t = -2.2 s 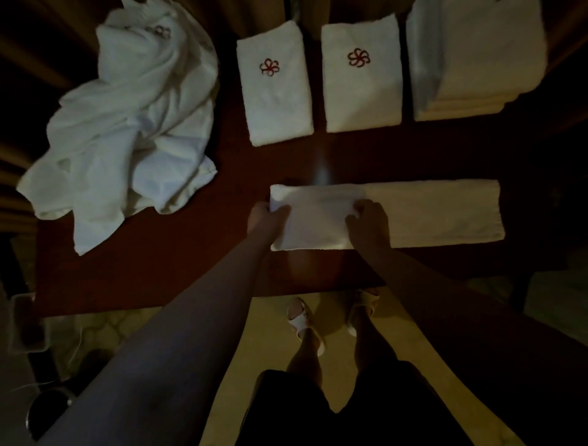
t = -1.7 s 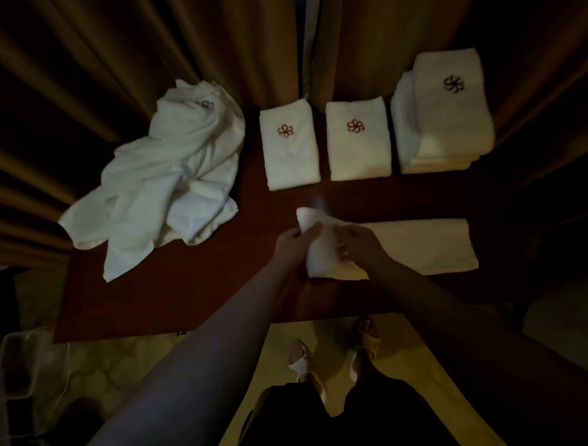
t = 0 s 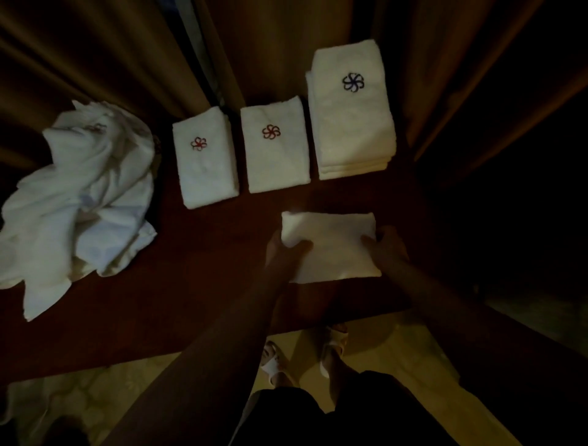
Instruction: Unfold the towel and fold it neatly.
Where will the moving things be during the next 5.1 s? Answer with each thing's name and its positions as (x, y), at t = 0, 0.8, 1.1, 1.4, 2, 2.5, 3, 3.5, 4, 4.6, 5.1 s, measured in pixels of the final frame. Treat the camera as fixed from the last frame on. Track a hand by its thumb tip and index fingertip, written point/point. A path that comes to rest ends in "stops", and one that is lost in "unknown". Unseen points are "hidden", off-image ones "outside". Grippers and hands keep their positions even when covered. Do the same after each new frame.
white towel with red pinwheel emblem: (331, 246) (231, 236) (184, 246) (183, 231) (247, 148) (274, 142) (263, 131) (253, 132) stops
left hand: (308, 236)/(289, 225) (191, 244)/(192, 237) (144, 237)/(177, 237) (150, 219)/(165, 205) (221, 140)/(222, 135) (261, 151)/(249, 145) (227, 147)/(217, 134) (68, 193)/(61, 178) outside (8, 235)/(2, 211) outside
right hand: (361, 231)/(377, 230) (235, 228)/(236, 217) (181, 259)/(188, 232) (184, 197)/(191, 206) (251, 127)/(264, 120) (278, 142)/(297, 126) (233, 138)/(253, 114) (94, 172)/(109, 150) outside/(11, 192) (46, 183)/(46, 169) (20, 163)/(35, 164)

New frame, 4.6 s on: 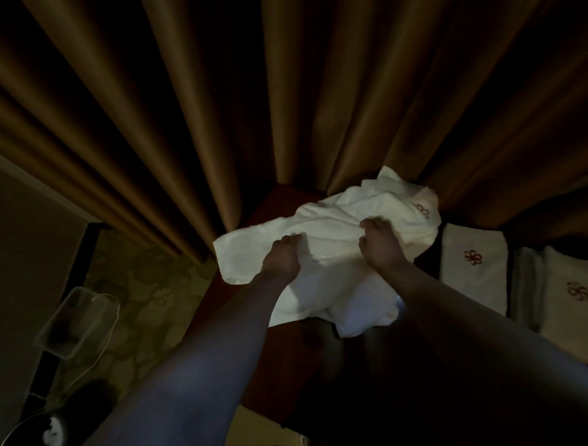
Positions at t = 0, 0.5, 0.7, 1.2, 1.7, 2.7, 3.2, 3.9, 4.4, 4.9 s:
white towel with faint flower emblem and tag: (331, 253) (334, 249) (341, 246) (333, 258) (344, 253) (362, 261) (379, 285) (493, 357) outside outside
left hand: (297, 258)/(298, 232) (305, 243)/(306, 234) (315, 221)/(313, 213) (330, 213)/(328, 210) (348, 195)/(344, 197) (358, 153)/(346, 166) (433, 172)/(429, 195) (583, 267)/(569, 296) outside outside
right hand: (366, 238)/(364, 222) (373, 219)/(375, 221) (385, 194)/(384, 196) (341, 238)/(344, 229) (380, 205)/(382, 214) (425, 184)/(409, 209) (468, 191)/(434, 210) outside outside outside

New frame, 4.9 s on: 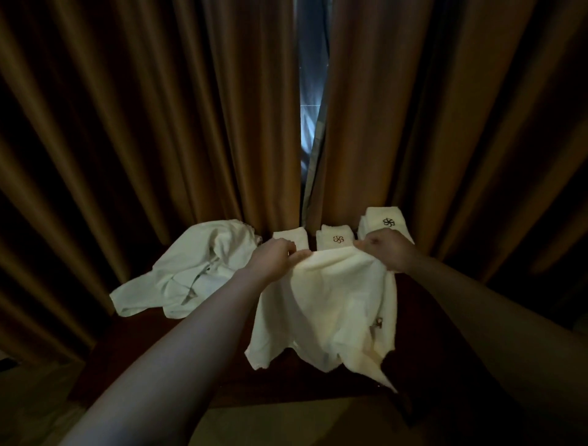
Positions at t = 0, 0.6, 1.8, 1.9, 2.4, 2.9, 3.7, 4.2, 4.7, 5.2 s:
white towel with faint flower emblem and tag: (326, 308) (321, 298) (340, 315) (340, 316) (344, 324) (348, 319) (365, 319) (369, 320) (361, 326) (364, 315)
left hand: (310, 250)/(292, 263) (284, 258)/(282, 253) (313, 336)/(301, 347) (318, 339)/(307, 348) (363, 348)/(361, 334) (370, 331)/(368, 323) (388, 323)/(391, 311) (357, 288)/(353, 284) (348, 289)/(342, 291) (352, 284)/(354, 284)
right hand: (355, 241)/(368, 256) (368, 232)/(374, 236) (361, 352)/(371, 360) (366, 342)/(373, 353) (406, 344)/(409, 344) (428, 341)/(441, 344) (411, 307)/(419, 301) (379, 283)/(378, 278) (374, 289)/(376, 285) (380, 285)/(384, 279)

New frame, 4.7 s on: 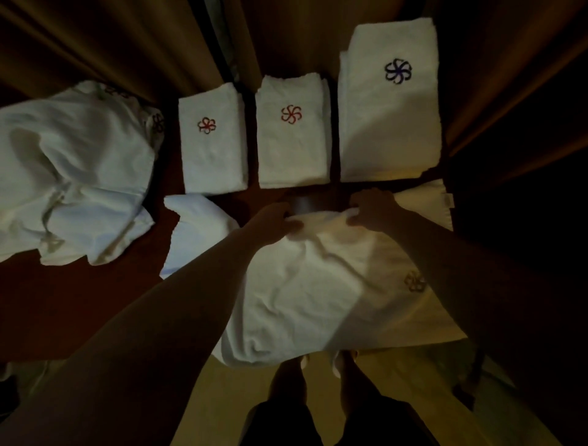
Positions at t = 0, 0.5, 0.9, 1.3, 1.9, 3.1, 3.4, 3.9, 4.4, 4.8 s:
white towel with faint flower emblem and tag: (312, 280) (312, 279) (317, 277) (316, 279) (314, 272) (300, 275) (287, 276) (281, 274) (272, 269) (272, 271)
left hand: (299, 220)/(290, 221) (301, 220)/(301, 226) (320, 208)/(317, 225) (334, 228)/(329, 223) (313, 207)/(304, 186) (197, 260)/(182, 246) (168, 257)/(161, 252) (166, 238)/(160, 234) (149, 223)/(153, 220) (160, 267)/(169, 261)
right hand: (345, 216)/(352, 203) (354, 214)/(362, 208) (351, 211)/(350, 209) (364, 201)/(355, 202) (377, 232)/(387, 207) (236, 234)/(246, 223) (217, 237)/(223, 222) (216, 230)/(224, 217) (214, 233)/(220, 214) (231, 243)/(226, 219)

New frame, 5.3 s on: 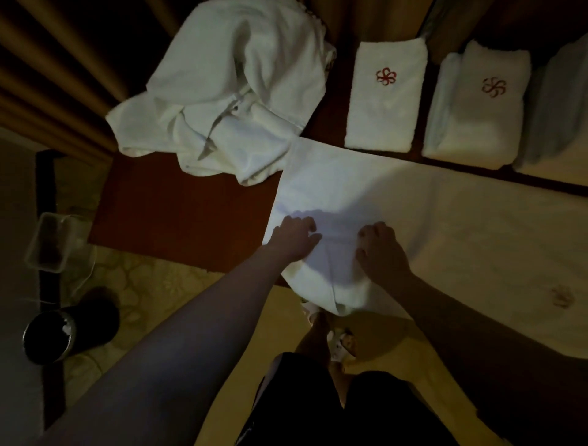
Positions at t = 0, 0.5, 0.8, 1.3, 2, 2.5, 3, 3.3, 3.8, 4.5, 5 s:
white towel with faint flower emblem and tag: (436, 244) (438, 249) (434, 254) (424, 258) (418, 262) (425, 263) (432, 271) (430, 270) (437, 264) (446, 267) (450, 261)
left hand: (319, 234)/(312, 229) (302, 251)/(279, 266) (284, 285)/(267, 277) (258, 285)/(261, 277) (271, 263)/(265, 261) (282, 265)/(283, 260) (313, 252)/(302, 263) (290, 232)/(282, 248) (381, 300)/(380, 288) (393, 286)/(382, 275) (462, 308)/(447, 310)
right hand: (361, 250)/(365, 238) (357, 273)/(363, 239) (355, 282)/(363, 243) (333, 287)/(335, 276) (310, 299)/(319, 284) (310, 293)/(314, 290) (317, 290)/(324, 291) (350, 307)/(354, 315) (380, 294)/(379, 300) (449, 327)/(467, 347) (466, 347)/(465, 328)

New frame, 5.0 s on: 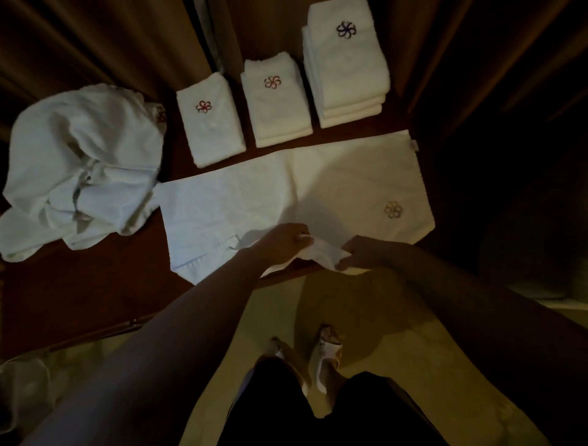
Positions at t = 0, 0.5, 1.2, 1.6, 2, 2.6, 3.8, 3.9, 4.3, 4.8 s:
white towel with faint flower emblem and tag: (296, 210) (291, 211) (293, 198) (298, 202) (308, 193) (307, 194) (286, 196) (287, 195) (283, 197) (282, 195)
left hand: (311, 236)/(304, 244) (310, 246)/(297, 255) (304, 203)/(295, 211) (313, 200)/(306, 203) (320, 201)/(315, 201) (244, 223)/(234, 211) (178, 254)/(171, 261) (185, 249)/(179, 257) (199, 248)/(192, 253) (169, 253)/(167, 259)
right hand: (334, 265)/(337, 253) (391, 249)/(402, 244) (381, 187)/(401, 184) (380, 189)/(392, 185) (381, 180)/(392, 167) (316, 213)/(322, 194) (235, 223)/(241, 218) (232, 225)/(238, 222) (220, 230)/(228, 231) (216, 223)/(221, 221)

